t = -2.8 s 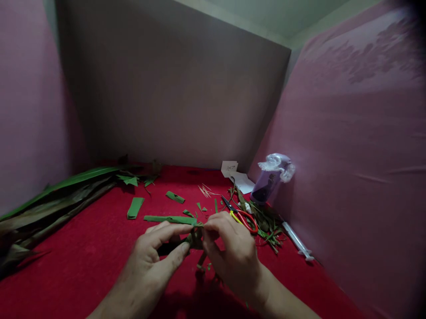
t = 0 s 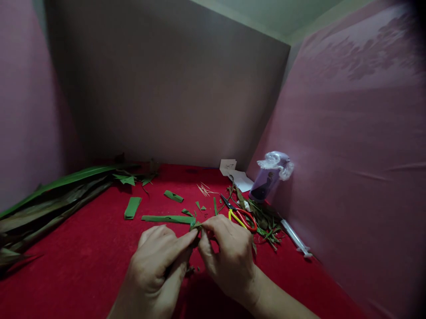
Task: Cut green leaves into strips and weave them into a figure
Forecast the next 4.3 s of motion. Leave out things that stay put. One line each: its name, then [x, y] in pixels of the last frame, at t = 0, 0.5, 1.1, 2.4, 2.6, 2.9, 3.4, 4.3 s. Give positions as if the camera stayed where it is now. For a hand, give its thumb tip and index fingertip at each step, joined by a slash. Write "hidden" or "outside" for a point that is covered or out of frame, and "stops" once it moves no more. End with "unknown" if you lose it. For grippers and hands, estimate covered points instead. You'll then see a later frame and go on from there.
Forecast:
partly woven green leaf figure: [197, 236] [198, 234] [196, 237] [190, 240] [188, 231] [187, 226] [186, 224] [185, 227]
left hand: [188, 251]/[206, 230] [187, 252]/[211, 233] [188, 251]/[206, 237] [171, 241]/[180, 226] [172, 239]/[177, 222] [170, 234]/[177, 217] [179, 231]/[183, 221] [167, 243]/[184, 224]
right hand: [205, 231]/[201, 234] [206, 231]/[204, 237] [201, 237]/[200, 242] [207, 239]/[209, 242] [211, 236]/[208, 244] [205, 233]/[198, 232] [202, 231]/[195, 233] [196, 239]/[184, 227]

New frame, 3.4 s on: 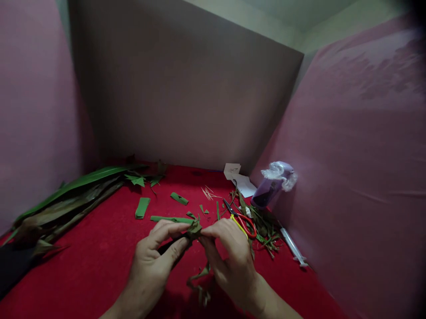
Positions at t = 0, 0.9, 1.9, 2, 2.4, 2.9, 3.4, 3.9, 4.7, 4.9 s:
partly woven green leaf figure: [194, 231] [192, 235] [191, 235] [191, 234] [192, 232] [193, 227] [195, 227] [193, 218] [196, 246] [198, 246]
left hand: [187, 237]/[190, 228] [177, 247]/[192, 233] [180, 247]/[191, 227] [181, 246]/[190, 226] [181, 245]/[191, 224] [179, 242]/[191, 221] stops
right hand: [207, 239]/[202, 240] [202, 246]/[192, 235] [187, 235]/[189, 235] [187, 232]/[189, 236] [189, 228]/[195, 235] [189, 226]/[194, 236] [192, 228]/[194, 234] [193, 225]/[197, 235] [203, 231]/[194, 240] [202, 240]/[196, 241]

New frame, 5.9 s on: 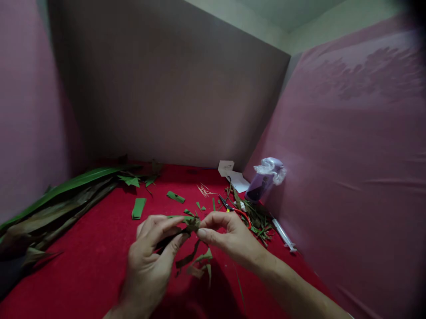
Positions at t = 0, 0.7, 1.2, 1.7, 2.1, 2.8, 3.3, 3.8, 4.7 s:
partly woven green leaf figure: [192, 227] [198, 240] [197, 236] [199, 244] [200, 245] [200, 253] [189, 230] [188, 228] [194, 256]
left hand: [182, 232]/[184, 221] [181, 241]/[186, 229] [181, 240]/[186, 230] [180, 247]/[192, 241] [182, 247]/[192, 241] [180, 254]/[191, 257] [186, 234]/[180, 233] [187, 233]/[182, 231] [175, 262]/[183, 263]
right hand: [195, 233]/[201, 236] [204, 242]/[204, 244] [201, 243]/[206, 242] [208, 242]/[212, 251] [213, 244]/[215, 253] [210, 249]/[211, 255] [198, 238]/[200, 242] [200, 237]/[200, 249] [206, 258]/[196, 254]

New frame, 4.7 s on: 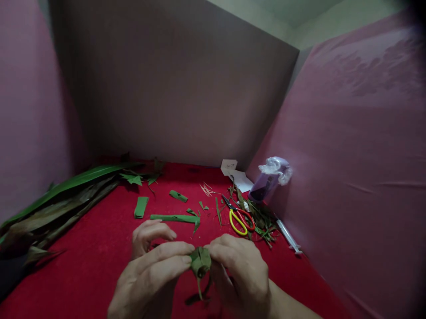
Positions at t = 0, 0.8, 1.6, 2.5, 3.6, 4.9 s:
partly woven green leaf figure: [200, 261] [198, 242] [191, 230] stops
left hand: [180, 265]/[189, 268] [189, 245]/[193, 237] [196, 232]/[195, 229] [193, 231]/[193, 225] [191, 231]/[189, 223] [195, 236]/[196, 232]
right hand: [212, 262]/[202, 259] [211, 247]/[206, 255] [203, 232]/[206, 245] [203, 234]/[199, 239] [201, 236]/[202, 249] [198, 230]/[200, 246]

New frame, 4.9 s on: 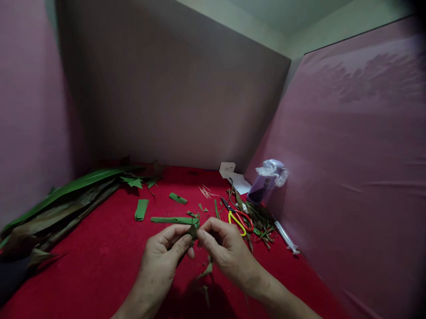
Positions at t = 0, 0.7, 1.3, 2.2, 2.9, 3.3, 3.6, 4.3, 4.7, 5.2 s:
partly woven green leaf figure: [193, 232] [192, 232] [191, 234] [193, 235] [193, 235] [195, 236] [196, 236] [195, 237] [195, 236] [200, 238]
left hand: [196, 235]/[197, 232] [195, 232]/[195, 230] [194, 232]/[194, 229] [193, 228]/[196, 227] [200, 235]/[198, 235] [200, 236]/[199, 236] [201, 231]/[199, 236] [198, 232]/[195, 245] [199, 232]/[195, 244] [197, 238]/[199, 231]
right hand: [198, 230]/[200, 245] [203, 231]/[206, 245] [204, 231]/[207, 246] [198, 230]/[201, 238] [199, 225]/[204, 242] [201, 230]/[206, 241] [202, 230]/[205, 241] [200, 230]/[208, 241] [201, 231]/[208, 241] [210, 240]/[203, 240]

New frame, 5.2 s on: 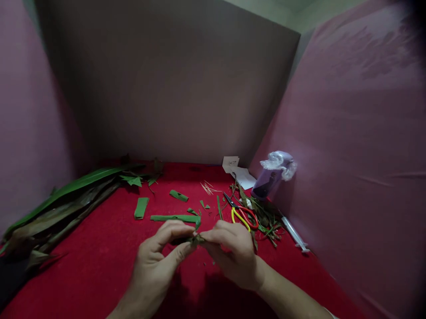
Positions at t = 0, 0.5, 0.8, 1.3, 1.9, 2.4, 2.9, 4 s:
partly woven green leaf figure: [196, 240] [202, 259] [202, 259] [203, 263] [204, 261] [192, 240] stops
left hand: [193, 241]/[195, 232] [192, 259]/[209, 268] [191, 260]/[211, 267] [189, 257]/[206, 262] [189, 261]/[207, 258] [199, 242]/[198, 241] [197, 238]/[195, 239] [194, 238]/[190, 234]
right hand: [206, 242]/[199, 243] [220, 262]/[209, 257] [219, 262]/[208, 256] [215, 259]/[212, 267] [220, 264]/[210, 259] [203, 237]/[203, 246] [199, 236]/[204, 251] [205, 240]/[207, 249]

